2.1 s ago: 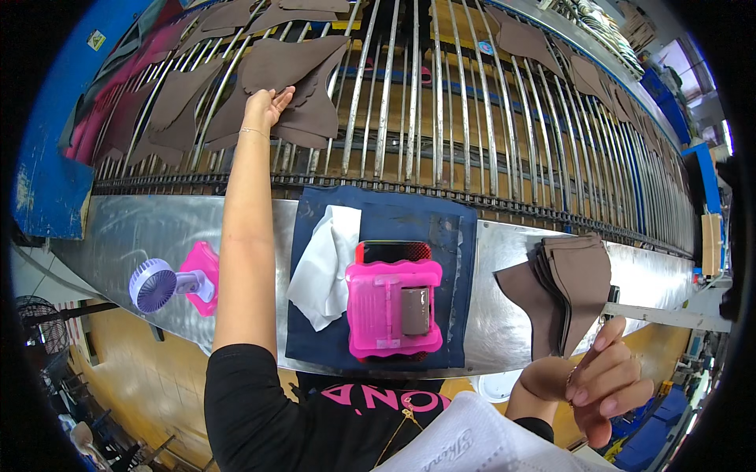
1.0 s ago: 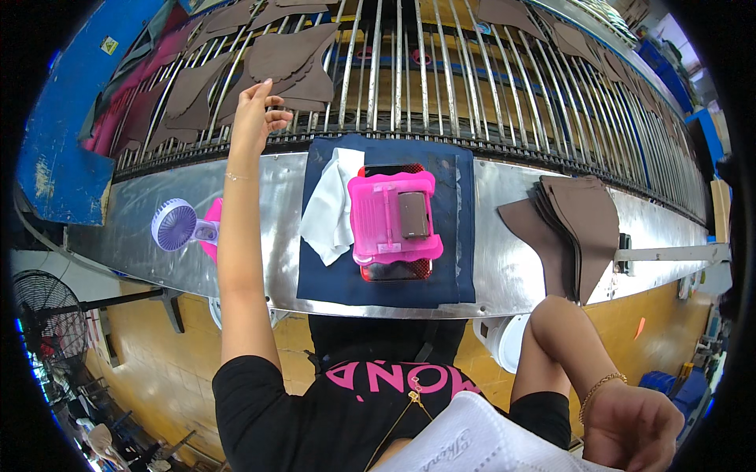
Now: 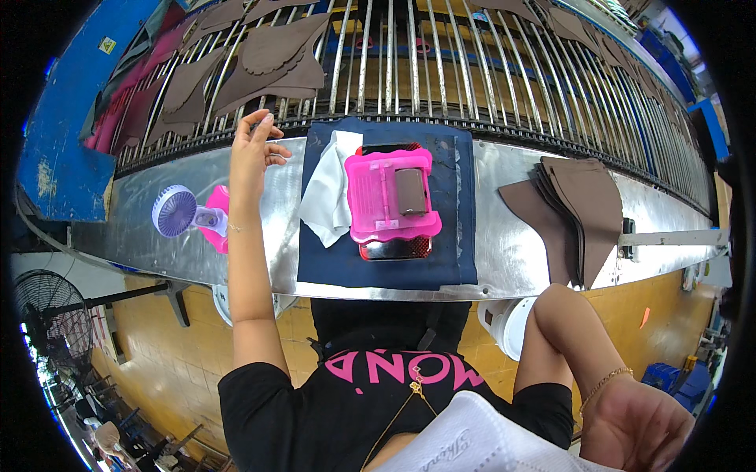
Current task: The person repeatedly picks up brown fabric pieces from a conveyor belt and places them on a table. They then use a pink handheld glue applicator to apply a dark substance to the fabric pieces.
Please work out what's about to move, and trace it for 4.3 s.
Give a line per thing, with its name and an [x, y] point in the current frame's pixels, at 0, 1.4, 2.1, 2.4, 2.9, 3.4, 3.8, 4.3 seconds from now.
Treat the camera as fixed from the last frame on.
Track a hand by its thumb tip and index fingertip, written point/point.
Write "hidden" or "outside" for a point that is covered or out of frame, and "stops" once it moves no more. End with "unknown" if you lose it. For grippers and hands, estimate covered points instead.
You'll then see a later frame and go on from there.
brown scalloped fabric piece: [592, 206] [621, 185] [313, 92] [328, 97] [545, 162] [495, 49] [381, 56] [375, 67]
brown scalloped fabric piece: hidden [594, 217] [594, 217] [594, 217] [594, 217] [594, 217] [594, 217] [588, 184]
left hand: [268, 117]/[268, 114] [262, 158]/[264, 153] [177, 168]/[177, 160] [202, 179]/[205, 173] [393, 170]/[388, 161] [355, 141]/[348, 104] [261, 180]/[250, 156] [277, 171]/[274, 151]

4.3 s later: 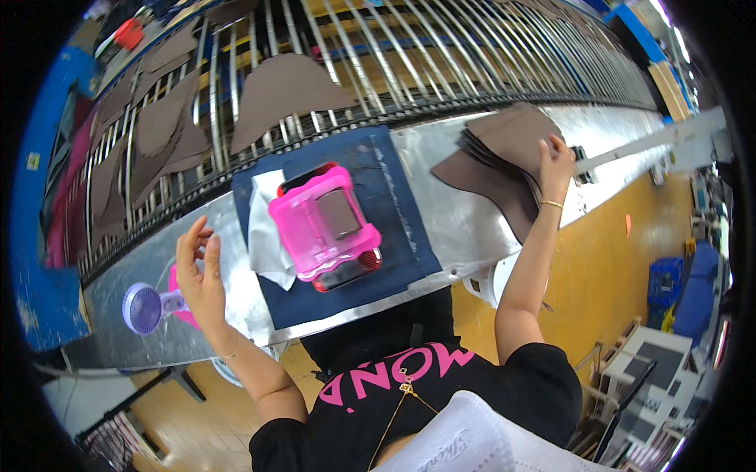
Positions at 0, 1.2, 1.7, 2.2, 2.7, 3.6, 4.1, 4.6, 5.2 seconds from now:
brown scalloped fabric piece: [520, 136] [251, 204] [208, 175] [438, 157] [512, 138] [272, 85] [251, 98] stops
brown scalloped fabric piece: hidden [519, 204] [519, 204] [519, 204] [528, 168] [532, 151] [534, 67] [241, 133] [329, 168]
left hand: [214, 238]/[204, 220] [190, 232]/[196, 208] [137, 285]/[138, 270] [285, 214]/[282, 210] [471, 114]/[438, 124] [236, 106]/[232, 105] [277, 107]/[268, 87] [125, 254]/[128, 243] [235, 249]/[237, 247]
right hand: [542, 141]/[552, 137] [446, 151]/[446, 119] [328, 203]/[353, 189] [466, 187]/[466, 186] [600, 167]/[593, 157] [557, 187]/[575, 189] [594, 145]/[594, 131] [344, 174]/[352, 138] [410, 180]/[408, 165]

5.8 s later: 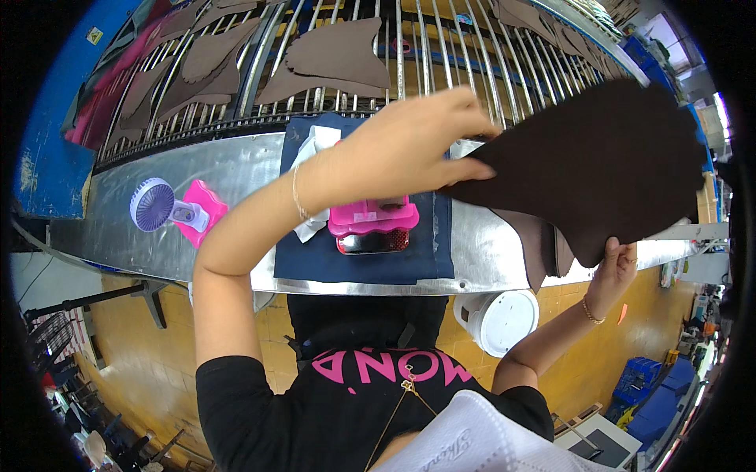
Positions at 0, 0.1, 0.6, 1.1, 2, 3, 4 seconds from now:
brown scalloped fabric piece: [597, 165] [590, 136] [438, 3] [311, 13] [312, 26] stops
brown scalloped fabric piece: [561, 201] [561, 201] [561, 201] [561, 201] [561, 195] [429, 86] [504, 173]
left hand: [485, 162]/[480, 138] [533, 128]/[519, 90] outside [302, 39]/[300, 35] [272, 97]/[281, 84] [297, 130]/[305, 120] [345, 161]/[344, 156]
right hand: [612, 238]/[611, 233] [620, 221]/[618, 220] [669, 123]/[671, 109] [591, 241]/[589, 243] [564, 240]/[577, 251] [526, 163]/[526, 144] [508, 212]/[508, 211]

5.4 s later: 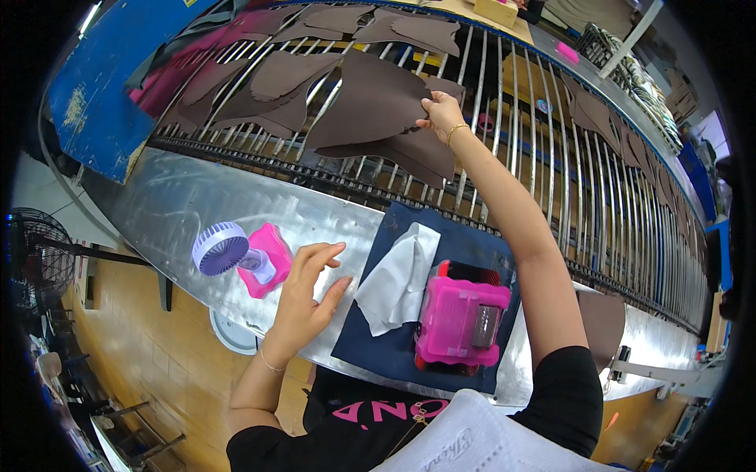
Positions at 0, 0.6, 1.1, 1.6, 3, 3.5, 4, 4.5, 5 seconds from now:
brown scalloped fabric piece: [602, 324] [602, 324] [602, 324] [606, 335] [600, 331] [657, 312] [458, 191] [488, 257] [614, 312]
left hand: [347, 283]/[344, 246] [361, 287]/[361, 254] [378, 303]/[386, 278] [376, 303]/[384, 276] [384, 301]/[392, 276] [469, 253]/[473, 200] [305, 227]/[301, 203] [359, 275]/[362, 270] [518, 311]/[520, 299]
right hand: [425, 100]/[429, 93] [460, 112]/[462, 110] [592, 349]/[605, 354] [587, 360]/[593, 371] [583, 364]/[584, 373] [656, 353]/[660, 338] [516, 313]/[535, 304] [524, 312]/[527, 305] [616, 346]/[620, 338]

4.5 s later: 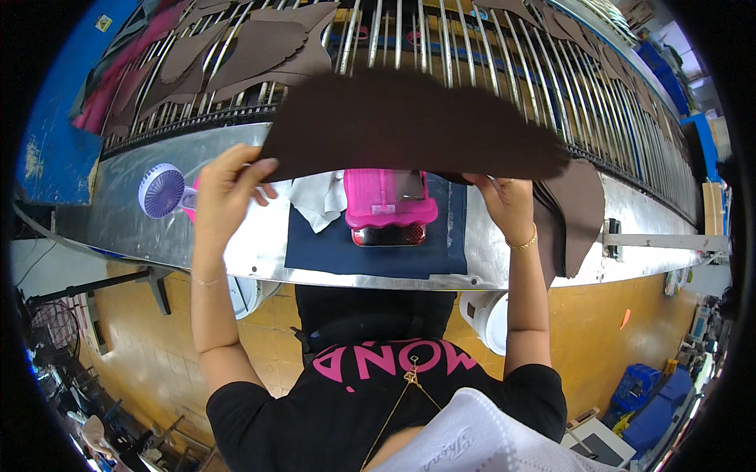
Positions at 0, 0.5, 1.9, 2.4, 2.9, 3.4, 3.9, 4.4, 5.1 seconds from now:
brown scalloped fabric piece: [408, 127] [575, 163] [425, 75] stops
brown scalloped fabric piece: [579, 206] hidden [574, 201] [573, 201] [583, 204] [371, 69] [342, 86] [526, 195] [486, 32]
left hand: [269, 164]/[273, 160] [445, 161]/[443, 149] [298, 138]/[296, 158] [290, 155]/[290, 165] [295, 144]/[294, 153] [235, 125]/[241, 118] [214, 167]/[219, 163] [404, 168]/[406, 157] outside
right hand: [467, 177]/[468, 168] [594, 205]/[596, 196] [575, 242]/[588, 255] [573, 242]/[585, 257] [603, 234]/[607, 230] [488, 130]/[495, 105] [439, 163]/[445, 154] [552, 216]/[555, 213] [529, 63]/[535, 57]

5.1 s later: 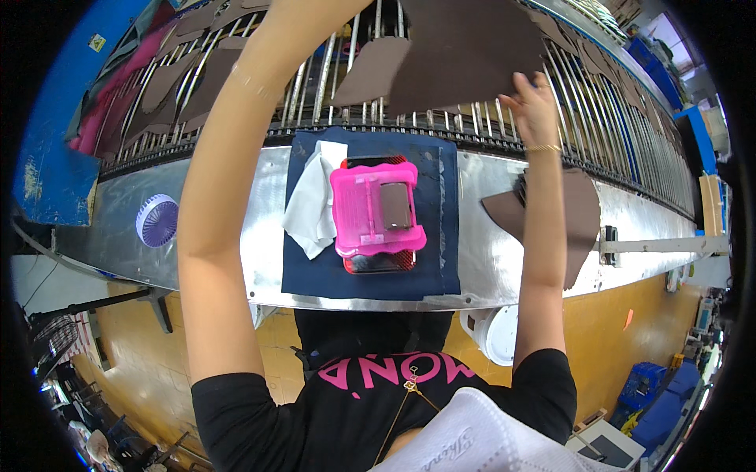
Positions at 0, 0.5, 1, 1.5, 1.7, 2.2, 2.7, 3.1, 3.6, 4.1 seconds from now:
brown scalloped fabric piece: [467, 50] [377, 60] [363, 60] stops
brown scalloped fabric piece: [579, 215] [579, 215] [579, 215] [579, 215] [575, 208] [575, 210] [484, 93] [316, 94] [429, 186] [598, 171]
left hand: outside [258, 87]/[235, 49] [276, 125]/[265, 92] [294, 130]/[285, 97] [286, 133]/[277, 101] [294, 139]/[285, 107] [311, 129]/[299, 94] [157, 174]/[156, 168] [293, 197]/[293, 197] [499, 186]/[501, 145]
right hand: [514, 74]/[521, 66] [419, 59]/[426, 60] [586, 200]/[594, 208] [572, 245]/[590, 258] [567, 242]/[582, 257] [571, 247]/[584, 252] [568, 163]/[575, 136] [384, 188]/[391, 172] [479, 212]/[476, 200] [626, 244]/[628, 234]

